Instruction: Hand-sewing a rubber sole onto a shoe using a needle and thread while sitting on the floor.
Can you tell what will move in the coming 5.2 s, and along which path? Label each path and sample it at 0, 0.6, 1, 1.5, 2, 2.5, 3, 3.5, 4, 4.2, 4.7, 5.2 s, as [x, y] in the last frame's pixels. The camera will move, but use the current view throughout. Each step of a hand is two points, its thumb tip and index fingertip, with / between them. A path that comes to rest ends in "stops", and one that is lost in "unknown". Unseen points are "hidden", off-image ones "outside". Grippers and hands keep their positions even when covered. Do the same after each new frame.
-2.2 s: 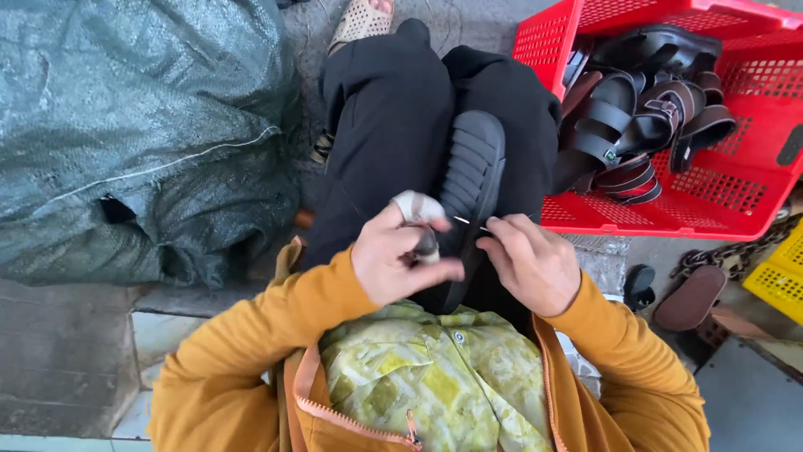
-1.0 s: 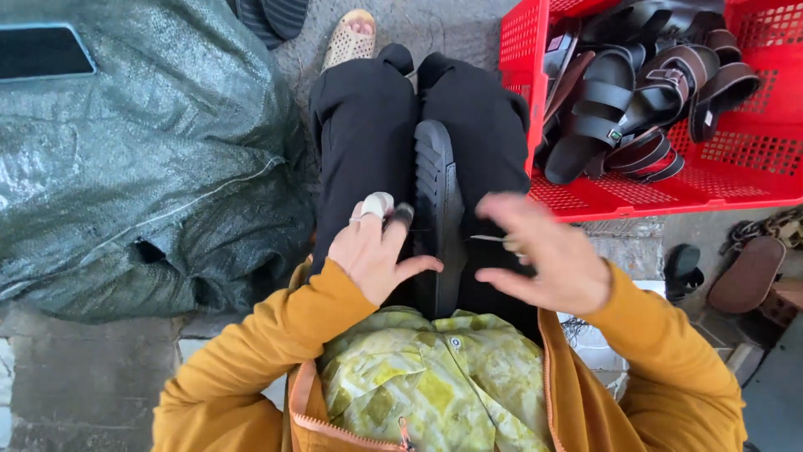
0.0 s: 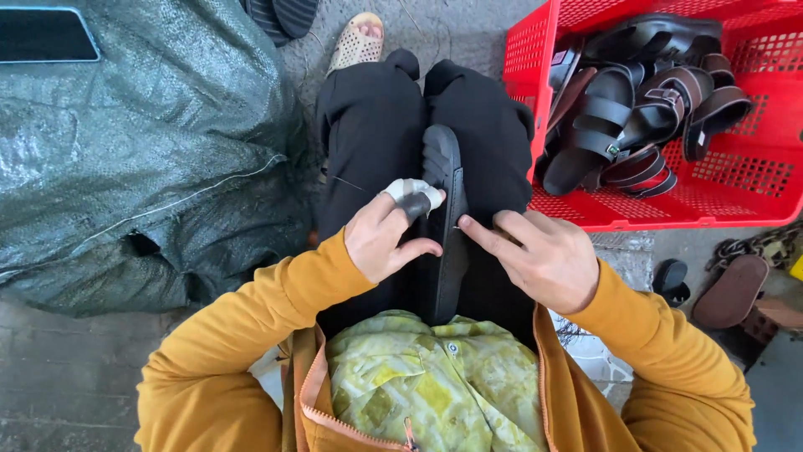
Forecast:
black rubber-soled sandal: [443, 223] [447, 218] [437, 206] [443, 215] [446, 226] [444, 222] [447, 225] [446, 219] [443, 219] [442, 225] [450, 230] [450, 228]
wooden-handled sewing awl: [499, 231] [474, 230] [568, 235] [726, 242] [499, 252] [503, 225] [468, 224] [477, 241] [486, 258] [487, 257] [489, 255] [506, 223]
thin black sewing thread: [351, 185] [347, 205] [344, 218] [346, 204] [349, 188] [353, 172] [354, 189] [356, 206] [357, 222] [377, 206] [432, 160] [354, 175]
left hand: [456, 249]/[432, 203] [433, 272]/[441, 255] [456, 251]/[465, 215] [453, 263]/[446, 243] [419, 96]/[443, 142] [447, 243]/[433, 191] [452, 253]/[430, 224] [448, 235]/[440, 208] [446, 251]/[445, 252] [440, 262]/[425, 213] [411, 11]/[428, 63] [462, 245]/[433, 201]
right hand: [498, 234]/[461, 218] [471, 239]/[474, 222] [551, 253]/[512, 225] [649, 251]/[697, 199] [485, 248]/[470, 242] [499, 228]/[461, 211] [467, 226]/[464, 215] [516, 238]/[482, 210] [514, 251]/[513, 252] [559, 255]/[620, 197] [484, 230]/[469, 222] [507, 227]/[468, 210]

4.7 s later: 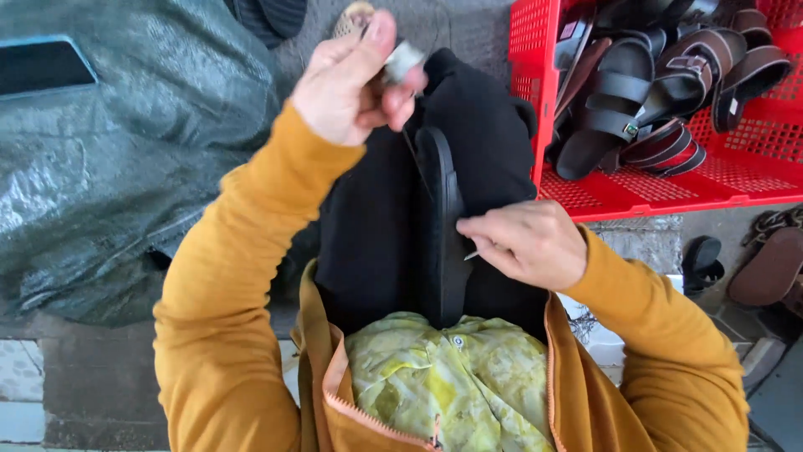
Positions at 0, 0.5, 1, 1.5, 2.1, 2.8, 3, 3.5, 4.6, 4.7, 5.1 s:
black rubber-soled sandal: [442, 226] [440, 225] [443, 221] [440, 221] [440, 218] [447, 204] [459, 207] [462, 214] [450, 211] [447, 205] [435, 197]
wooden-handled sewing awl: [483, 250] [498, 216] [473, 222] [490, 224] [500, 221] [650, 214] [495, 236] [494, 243] [473, 216] [475, 215] [544, 211]
thin black sewing thread: [414, 157] [337, 178] hidden hidden hidden hidden hidden [435, 160] hidden hidden [475, 206]
left hand: [376, 3]/[402, 56] [453, 242]/[420, 199] [441, 265]/[424, 252] [434, 229]/[425, 203] [441, 230]/[424, 212] [463, 239]/[449, 228] [467, 237]/[437, 201] [389, 67]/[406, 94] [449, 239]/[432, 236] [439, 254]/[440, 244] [446, 215]/[448, 198]
right hand: [477, 225]/[461, 217] [500, 220]/[458, 205] [478, 227]/[471, 207] [484, 229]/[448, 211] [499, 232]/[470, 206] [657, 203]/[640, 174] [491, 244]/[487, 205] [492, 230]/[484, 216] [478, 224]/[472, 205] [477, 225]/[473, 204] [528, 221]/[490, 197]

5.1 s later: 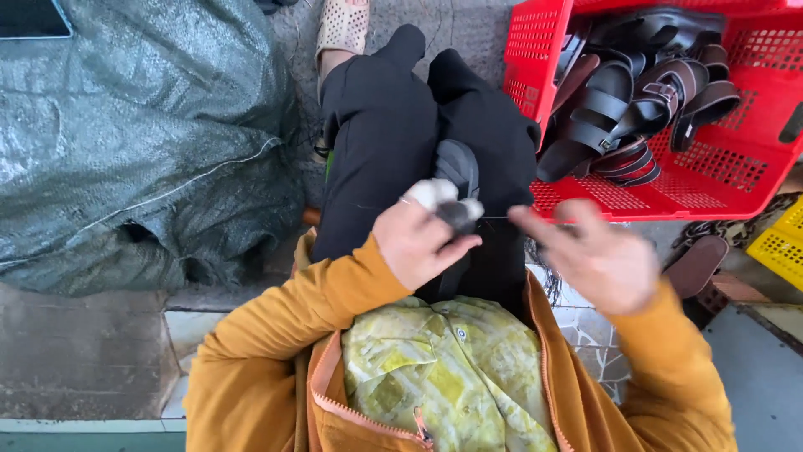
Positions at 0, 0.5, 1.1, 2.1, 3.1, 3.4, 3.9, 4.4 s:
black rubber-soled sandal: [457, 207] [459, 208] [466, 233] [459, 219] [460, 206] stops
wooden-handled sewing awl: [560, 229] [683, 236] [512, 273] [481, 215] [663, 232] [512, 224] [501, 227] [489, 229]
thin black sewing thread: [494, 218] [381, 210] hidden hidden [381, 211] [381, 214] [506, 221] hidden
left hand: [466, 226]/[471, 209] [469, 248]/[458, 244] [458, 152]/[469, 162] [468, 240]/[444, 217] [463, 264]/[460, 248] [465, 243]/[453, 245] [468, 238]/[457, 245] [471, 239]/[463, 241]
right hand: [543, 237]/[509, 211] [604, 257]/[628, 257] [502, 236]/[490, 232] [485, 218]/[478, 203] [607, 225]/[616, 239] [508, 227]/[491, 214] [562, 248]/[556, 237] [510, 231]/[501, 224]

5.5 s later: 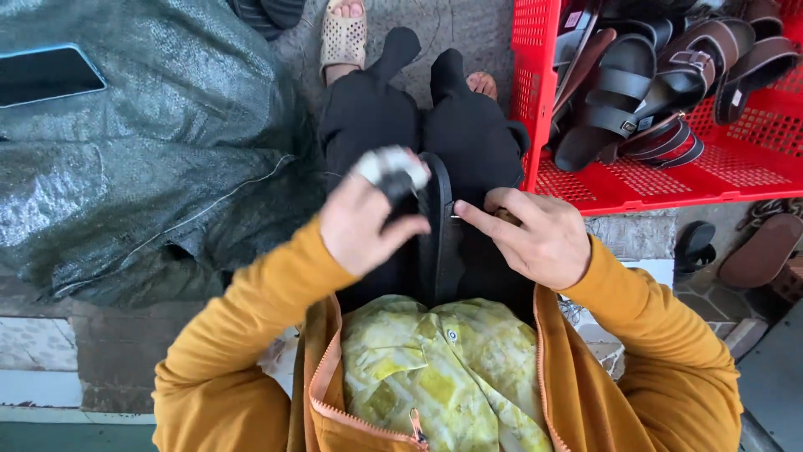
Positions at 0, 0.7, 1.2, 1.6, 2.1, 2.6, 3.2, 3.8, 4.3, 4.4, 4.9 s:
black rubber-soled sandal: [437, 229] [444, 227] [434, 227] [430, 213] [440, 224] [442, 234] [437, 233] [420, 218] [424, 210] [428, 215] [437, 219]
wooden-handled sewing awl: [499, 215] [471, 218] [478, 220] [485, 221] [485, 239] [479, 227] [471, 211] [451, 215] [480, 234] stops
thin black sewing thread: hidden [340, 200] hidden hidden hidden [418, 174] hidden hidden [342, 215] [348, 209] [376, 179]
left hand: [424, 213]/[419, 162] [452, 242]/[425, 211] [441, 233]/[433, 203] [449, 241]/[441, 239] [448, 243]/[420, 223] [358, 62]/[372, 68] [449, 239]/[430, 185] [417, 264]/[422, 245] [446, 226]/[461, 208] [448, 231]/[448, 231] [456, 235]/[438, 238]
right hand: [495, 221]/[461, 204] [475, 222]/[467, 210] [477, 230]/[456, 215] [498, 229]/[477, 220] [482, 238]/[470, 209] [489, 229]/[473, 215] [500, 216]/[453, 203] [463, 220]/[447, 206] [551, 235]/[497, 215] [521, 241]/[484, 223] [497, 229]/[483, 194]

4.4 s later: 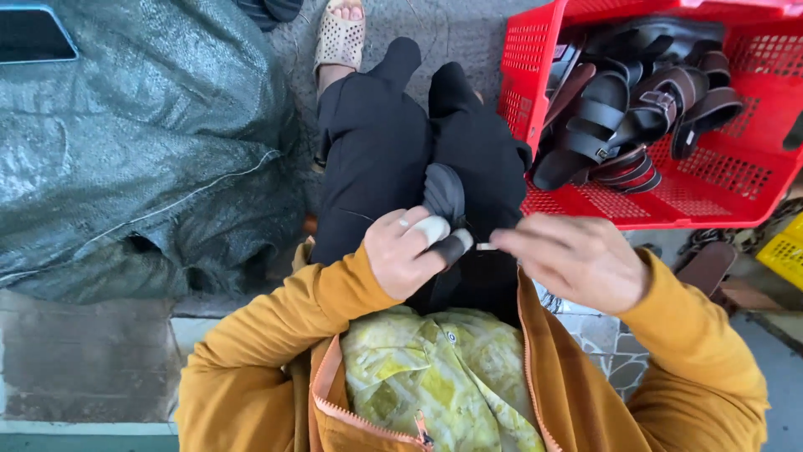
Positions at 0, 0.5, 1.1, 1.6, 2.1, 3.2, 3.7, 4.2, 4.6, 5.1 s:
black rubber-soled sandal: [444, 220] [457, 224] [458, 232] [460, 233] [452, 239] [438, 239] [439, 250] [452, 237] [446, 240] [470, 231]
wooden-handled sewing awl: [494, 246] [498, 245] [515, 228] [519, 223] [462, 217] [493, 236] [490, 228] [481, 227] [517, 240] [494, 232]
thin black sewing thread: [362, 209] [397, 181] [447, 141] [366, 146] [355, 197] hidden hidden hidden hidden [490, 204]
left hand: [463, 238]/[464, 237] [471, 242]/[453, 243] [445, 54]/[462, 102] [459, 232]/[454, 175] [465, 244]/[452, 189] [400, 205]/[387, 178] [460, 252]/[442, 197] [438, 268]/[439, 251] [450, 236]/[447, 211] [471, 243]/[464, 211]
right hand: [528, 251]/[495, 231] [509, 238]/[503, 203] [491, 240]/[484, 231] [512, 230]/[478, 214] [482, 230]/[465, 207] [513, 240]/[494, 217] [496, 239]/[467, 215] [481, 237]/[479, 217] [516, 244]/[485, 227] [495, 235]/[492, 225]

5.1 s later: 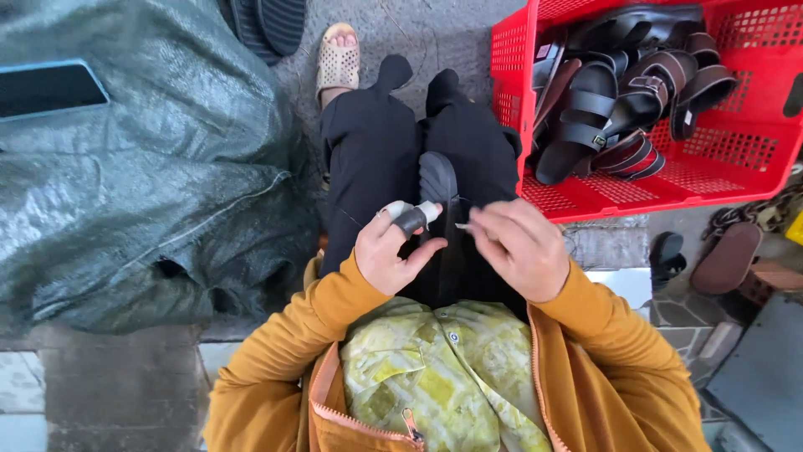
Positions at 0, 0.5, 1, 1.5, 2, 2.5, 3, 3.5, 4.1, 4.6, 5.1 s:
wooden-handled sewing awl: [470, 227] [488, 209] [496, 211] [499, 204] [487, 248] [494, 243] hidden hidden hidden [598, 225] hidden
red thread snips: hidden hidden hidden hidden [538, 228] [538, 228] [505, 219] [487, 214] [521, 223] [459, 194] [483, 191]
thin black sewing thread: [462, 201] [466, 195] [466, 192] hidden hidden hidden hidden [444, 203] hidden hidden hidden
left hand: [449, 240]/[436, 209] [445, 227]/[436, 204] [458, 232]/[441, 197] [457, 232]/[438, 198] [294, 158]/[283, 153] [391, 223]/[405, 232] [376, 215]/[361, 197] [442, 207]/[430, 198] [419, 202]/[412, 194] [440, 194]/[424, 191] [413, 190]/[411, 153]
right hand: [472, 231]/[467, 220] [489, 193]/[477, 192] [489, 205]/[482, 206] [476, 199]/[458, 192] [474, 246]/[463, 249] [472, 233]/[451, 235] [470, 219]/[459, 219] [486, 226]/[494, 217] [535, 223]/[528, 210] [435, 202]/[441, 177] [463, 200]/[465, 170]

